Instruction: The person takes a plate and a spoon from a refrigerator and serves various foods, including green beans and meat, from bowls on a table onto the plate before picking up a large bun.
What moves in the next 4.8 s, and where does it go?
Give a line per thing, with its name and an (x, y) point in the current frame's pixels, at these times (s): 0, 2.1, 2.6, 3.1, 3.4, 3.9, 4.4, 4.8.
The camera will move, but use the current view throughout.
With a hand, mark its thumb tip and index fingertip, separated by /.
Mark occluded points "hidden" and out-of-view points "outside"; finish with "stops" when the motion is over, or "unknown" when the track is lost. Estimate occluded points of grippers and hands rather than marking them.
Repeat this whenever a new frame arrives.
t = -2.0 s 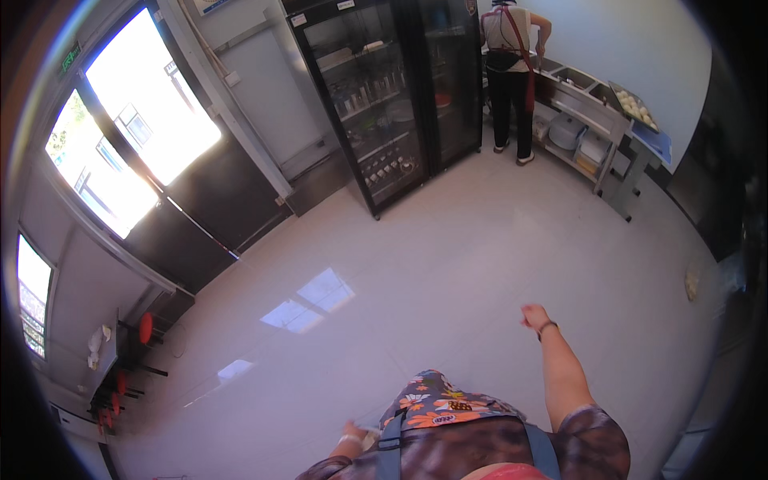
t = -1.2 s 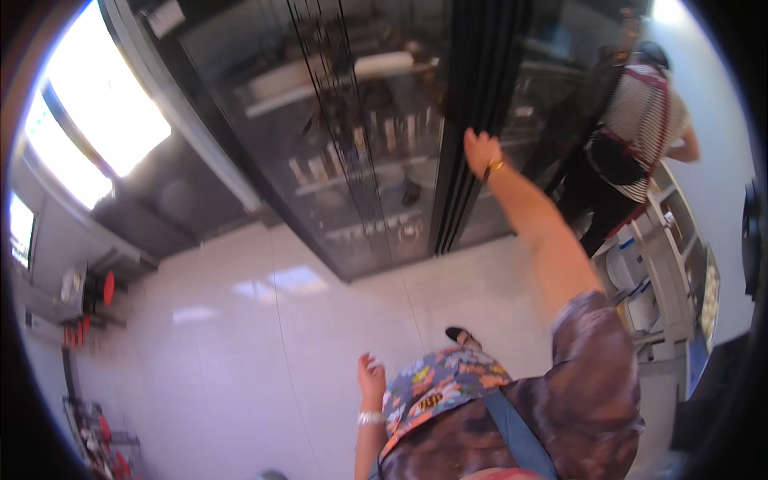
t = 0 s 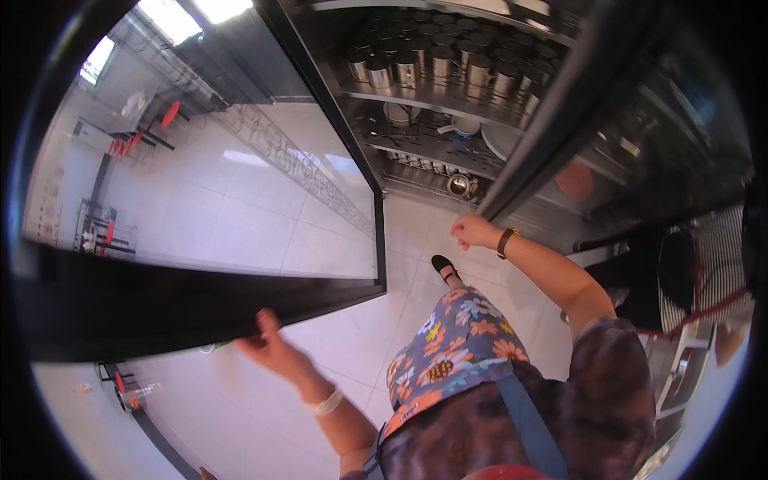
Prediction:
black-framed glass cabinet door: (234, 192) (298, 192) (298, 192) (298, 192) (298, 192) (300, 154) (299, 192) hidden
round white plate: (400, 113) hidden (375, 115) (384, 134) (411, 237) (279, 415) (195, 405) (146, 385)
long thin metal spoon: hidden hidden hidden (376, 174) (340, 253) (276, 420) (208, 414) (154, 399)
left hand: (258, 311)/(241, 310) (385, 192)/(385, 187) (379, 150)/(369, 155) (387, 177)/(386, 180) (413, 290)/(419, 291) (296, 430)/(296, 419) (216, 419)/(219, 411) (159, 397)/(162, 393)
right hand: (455, 231)/(455, 239) (400, 110)/(402, 114) (408, 105)/(408, 107) (428, 148)/(428, 148) (441, 239)/(443, 239) (306, 276)/(305, 265) (279, 301)/(285, 290) (167, 390)/(172, 394)

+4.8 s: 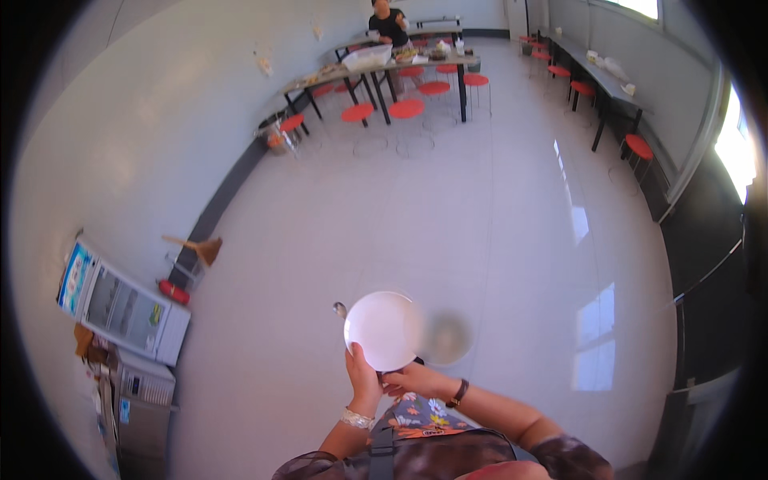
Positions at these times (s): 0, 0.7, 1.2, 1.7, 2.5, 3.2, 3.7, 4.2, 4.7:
round white plate: (383, 330) (418, 127) (454, 90) (431, 91) (469, 48) (469, 64) (461, 61) stops
long thin metal spoon: (343, 316) (396, 108) (425, 91) (444, 81) (465, 66) (476, 59) (469, 56) (448, 55) (449, 54)
left hand: (358, 341)/(366, 334) (396, 119)/(402, 125) (437, 86)/(442, 92) (419, 84)/(424, 90) (434, 69)/(433, 70) (452, 64)/(454, 65) (425, 65)/(423, 66) (438, 69)/(434, 72) (440, 62)/(437, 63)
right hand: (388, 374)/(381, 373) (409, 121)/(400, 123) (465, 102)/(462, 104) (447, 81)/(449, 86) (476, 50)/(476, 53) (475, 62)/(477, 65) (474, 58)/(473, 60) (455, 52)/(455, 53) (457, 53)/(457, 53)

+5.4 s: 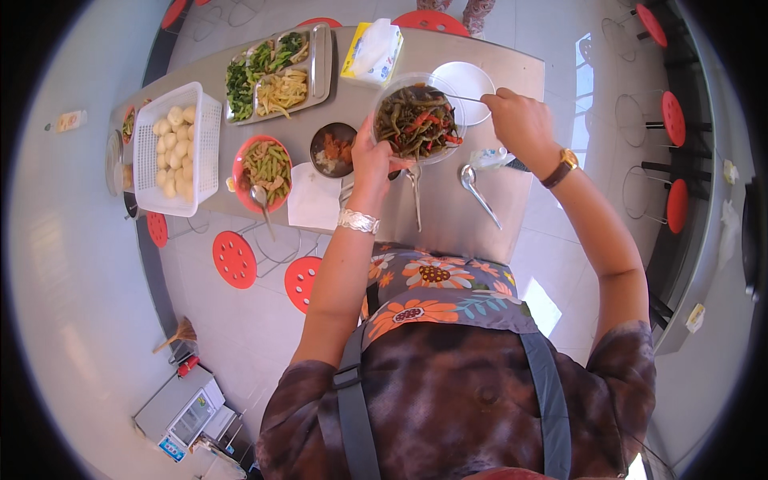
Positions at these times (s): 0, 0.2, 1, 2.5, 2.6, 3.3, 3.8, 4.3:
long thin metal spoon: (458, 97) (457, 107) (455, 107) (495, 96) (502, 96) (452, 133) (454, 140) (472, 125)
clear bowl of green beans and red chilies: (418, 119) (423, 109) (426, 102) (403, 125) (403, 129) (421, 140) (431, 146) (427, 133)
left hand: (389, 149)/(376, 113) (398, 137)/(386, 100) (409, 129)/(392, 96) (388, 156)/(368, 130) (386, 153)/(367, 125) (395, 168)/(383, 132) (401, 167)/(391, 132) (399, 160)/(385, 126)
right hand: (500, 114)/(489, 111) (484, 112)/(476, 111) (480, 108)/(474, 111) (522, 99)/(518, 99) (531, 103)/(527, 101) (470, 131)/(464, 131) (475, 138)/(469, 139) (502, 120)/(496, 121)

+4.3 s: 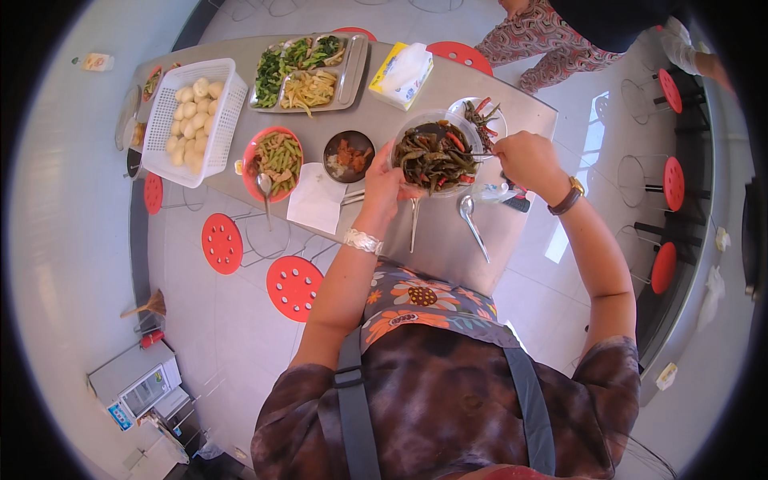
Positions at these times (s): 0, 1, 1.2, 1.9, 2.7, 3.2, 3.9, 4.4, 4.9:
long thin metal spoon: (478, 155) (461, 144) (467, 142) (505, 132) (520, 133) (487, 163) (479, 161) (486, 160) (474, 144)
clear bowl of green beans and red chilies: (434, 155) (441, 145) (443, 143) (428, 142) (431, 148) (440, 148) (447, 159) (451, 159) (450, 151)
left hand: (404, 176)/(395, 141) (419, 169)/(404, 136) (419, 170)/(405, 135) (404, 167)/(389, 137) (409, 175)/(396, 141) (411, 172)/(400, 137) (410, 166)/(413, 133) stops
right hand: (507, 155)/(500, 155) (486, 151)/(481, 149) (492, 151)/(486, 151) (526, 143)/(520, 145) (545, 152)/(541, 150) (510, 170)/(508, 172) (505, 154)/(502, 152) (506, 151)/(501, 151) (508, 138)/(504, 139)

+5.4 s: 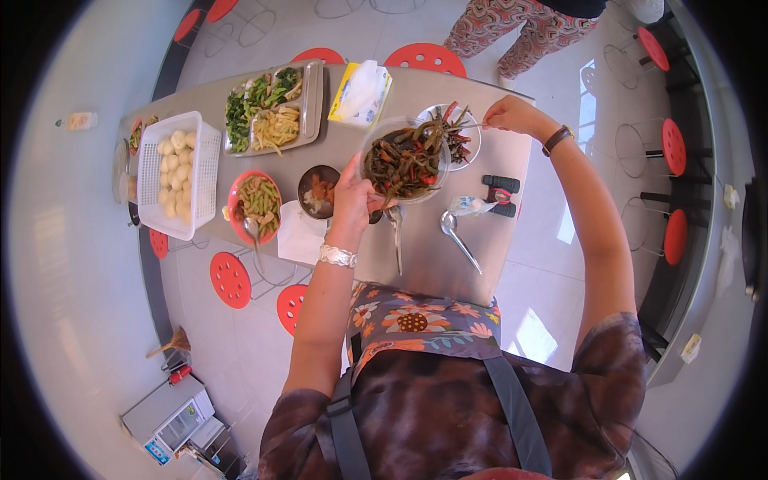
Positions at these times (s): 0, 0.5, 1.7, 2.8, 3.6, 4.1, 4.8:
long thin metal spoon: (466, 126) (480, 121) (456, 122) (445, 147) (421, 186) (411, 189) (414, 175)
clear bowl of green beans and red chilies: (403, 161) (396, 163) (397, 160) (394, 173) (399, 180) (405, 181) (412, 166)
left hand: (373, 188)/(362, 152) (367, 189)/(359, 155) (369, 186)/(358, 152) (367, 206)/(353, 172) (380, 217)/(364, 184) (385, 216)/(373, 179) (389, 197)/(375, 163)
right hand: (490, 125)/(489, 127) (505, 125)/(502, 124) (490, 130)/(483, 129) (484, 168)/(483, 166) (447, 186)/(444, 188) (438, 186)/(435, 186) (446, 175)/(441, 175)

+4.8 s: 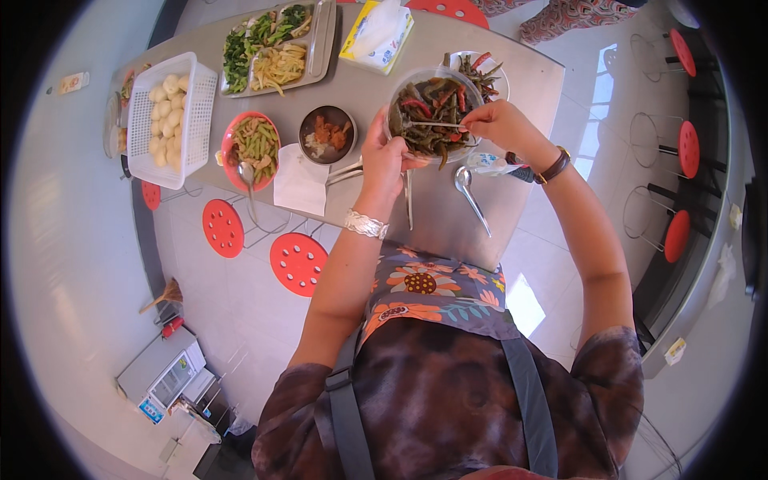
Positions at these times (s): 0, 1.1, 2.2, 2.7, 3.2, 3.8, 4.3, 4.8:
long thin metal spoon: (434, 124) hidden hidden (489, 73) (489, 76) (482, 73) (503, 71) (513, 78)
clear bowl of green beans and red chilies: (433, 114) (421, 65) (426, 66) (425, 68) (426, 73) (424, 80) (416, 84) (412, 86)
left hand: (405, 145)/(391, 107) (400, 95)/(377, 64) (413, 96)/(390, 63) (412, 98)/(389, 66) (409, 109)/(392, 73) (405, 115)/(382, 83) (399, 120)/(371, 86) (392, 127)/(362, 98)
right hand: (471, 128)/(465, 127) (488, 61)/(483, 62) (493, 71)/(489, 69) (520, 69)/(508, 69) (523, 73)/(510, 72) (525, 76)/(516, 73) (542, 76)/(533, 75) (540, 92)/(534, 89)

